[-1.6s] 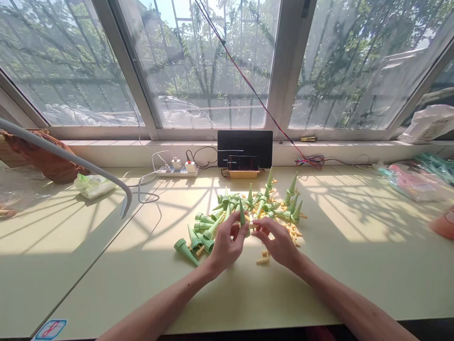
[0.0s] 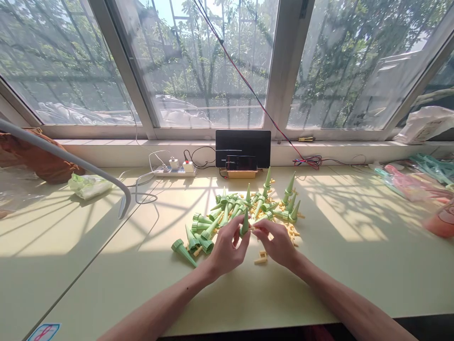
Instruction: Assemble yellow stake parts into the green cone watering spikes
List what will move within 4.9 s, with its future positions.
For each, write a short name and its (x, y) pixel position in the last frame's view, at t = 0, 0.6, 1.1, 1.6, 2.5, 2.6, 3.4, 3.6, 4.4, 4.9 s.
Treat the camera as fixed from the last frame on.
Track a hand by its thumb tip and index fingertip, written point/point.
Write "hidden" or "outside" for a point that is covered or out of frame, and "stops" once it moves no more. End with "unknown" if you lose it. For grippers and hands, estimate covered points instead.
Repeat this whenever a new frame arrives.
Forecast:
green cone watering spike: (245, 225) (248, 229) (250, 231) (249, 231) (244, 226) (244, 226) (251, 229) (253, 229) (245, 222) (248, 224)
left hand: (250, 233)/(252, 226) (251, 235)/(256, 227) (252, 236)/(260, 226) (251, 237)/(258, 229) (247, 231)/(248, 221) (248, 231)/(249, 221) (253, 236)/(259, 227) (254, 236)/(261, 227) (249, 229)/(250, 221) (251, 232)/(253, 222)
right hand: (255, 229)/(254, 233) (258, 227)/(257, 235) (258, 227)/(257, 229) (257, 225)/(256, 228) (255, 233)/(249, 228) (255, 232)/(249, 229) (258, 235)/(261, 242) (258, 235)/(260, 243) (256, 225)/(252, 226) (258, 225)/(252, 224)

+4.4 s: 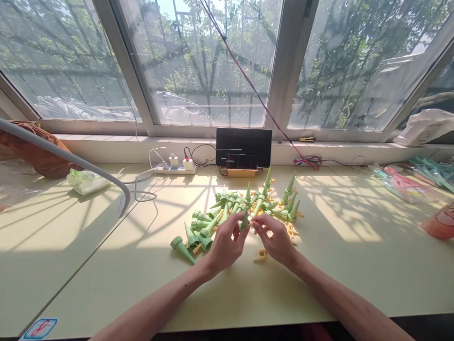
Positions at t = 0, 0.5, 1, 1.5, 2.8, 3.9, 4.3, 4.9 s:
green cone watering spike: (245, 221) (247, 223) (249, 226) (252, 231) (252, 226) (249, 226) (253, 228) (252, 221)
left hand: (248, 227)/(250, 219) (250, 230)/(253, 220) (250, 233)/(260, 222) (247, 235)/(264, 230) (255, 233)/(251, 235) (244, 215)/(250, 243) (248, 220)/(246, 244) (256, 232)/(251, 234)
right hand: (256, 224)/(251, 225) (257, 223)/(252, 222) (258, 222)/(256, 223) (260, 220)/(257, 223) stops

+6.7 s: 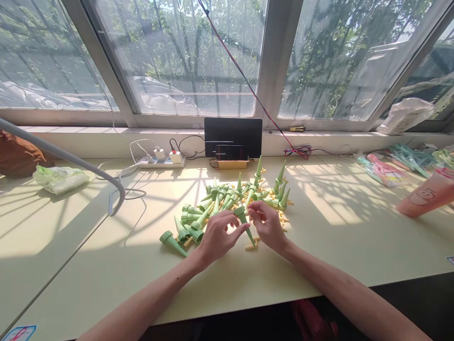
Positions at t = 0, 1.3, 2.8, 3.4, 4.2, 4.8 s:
left hand: (247, 225)/(237, 232) (244, 222)/(242, 217) (240, 210)/(231, 239) (241, 217)/(240, 218) (233, 211)/(236, 216) (238, 209)/(239, 238)

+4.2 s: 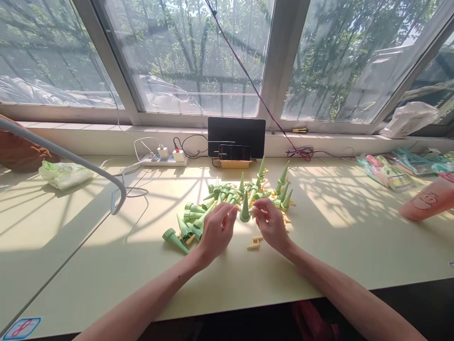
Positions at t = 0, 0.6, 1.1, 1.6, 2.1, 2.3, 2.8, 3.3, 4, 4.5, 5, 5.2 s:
green cone watering spike: (245, 211) (243, 218) (245, 218) (247, 220) (245, 217) (244, 216) (242, 217) (243, 221) (246, 219) (244, 213) stops
left hand: (235, 210)/(239, 215) (241, 208)/(241, 237) (246, 213)/(240, 234) (251, 223)/(239, 225) (250, 224)/(237, 223) (250, 225)/(236, 223) (244, 222)/(235, 225) (236, 219)/(233, 227) (244, 210)/(231, 237) (249, 219)/(235, 229) (248, 224)/(247, 219) (246, 225)/(250, 215)

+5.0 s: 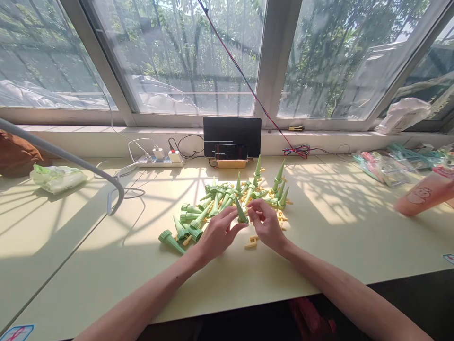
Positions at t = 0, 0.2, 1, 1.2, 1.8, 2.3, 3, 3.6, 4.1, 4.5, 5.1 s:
left hand: (245, 224)/(245, 219) (243, 225)/(247, 215) (237, 209)/(243, 229) (239, 209)/(242, 236) (245, 217)/(240, 233) (247, 221)/(233, 230) (246, 224)/(233, 230) (243, 222)/(245, 218) (239, 217)/(243, 210) (234, 204)/(235, 231) (239, 211)/(237, 232)

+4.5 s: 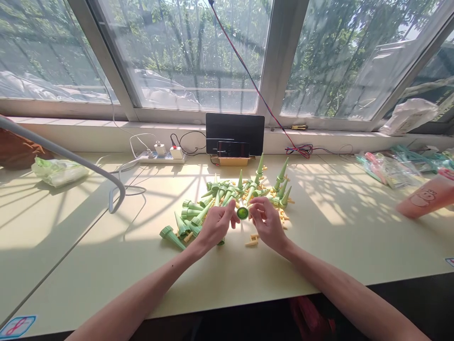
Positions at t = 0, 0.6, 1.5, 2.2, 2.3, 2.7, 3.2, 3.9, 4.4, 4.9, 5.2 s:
left hand: (235, 201)/(236, 228) (241, 208)/(237, 230) (248, 221)/(239, 221) (245, 222)/(245, 215) (244, 221)/(246, 213) (249, 222)/(241, 196) (245, 209)/(241, 231) (249, 219)/(241, 231) (249, 222)/(239, 224) (245, 220)/(240, 220) (246, 218)/(239, 219)

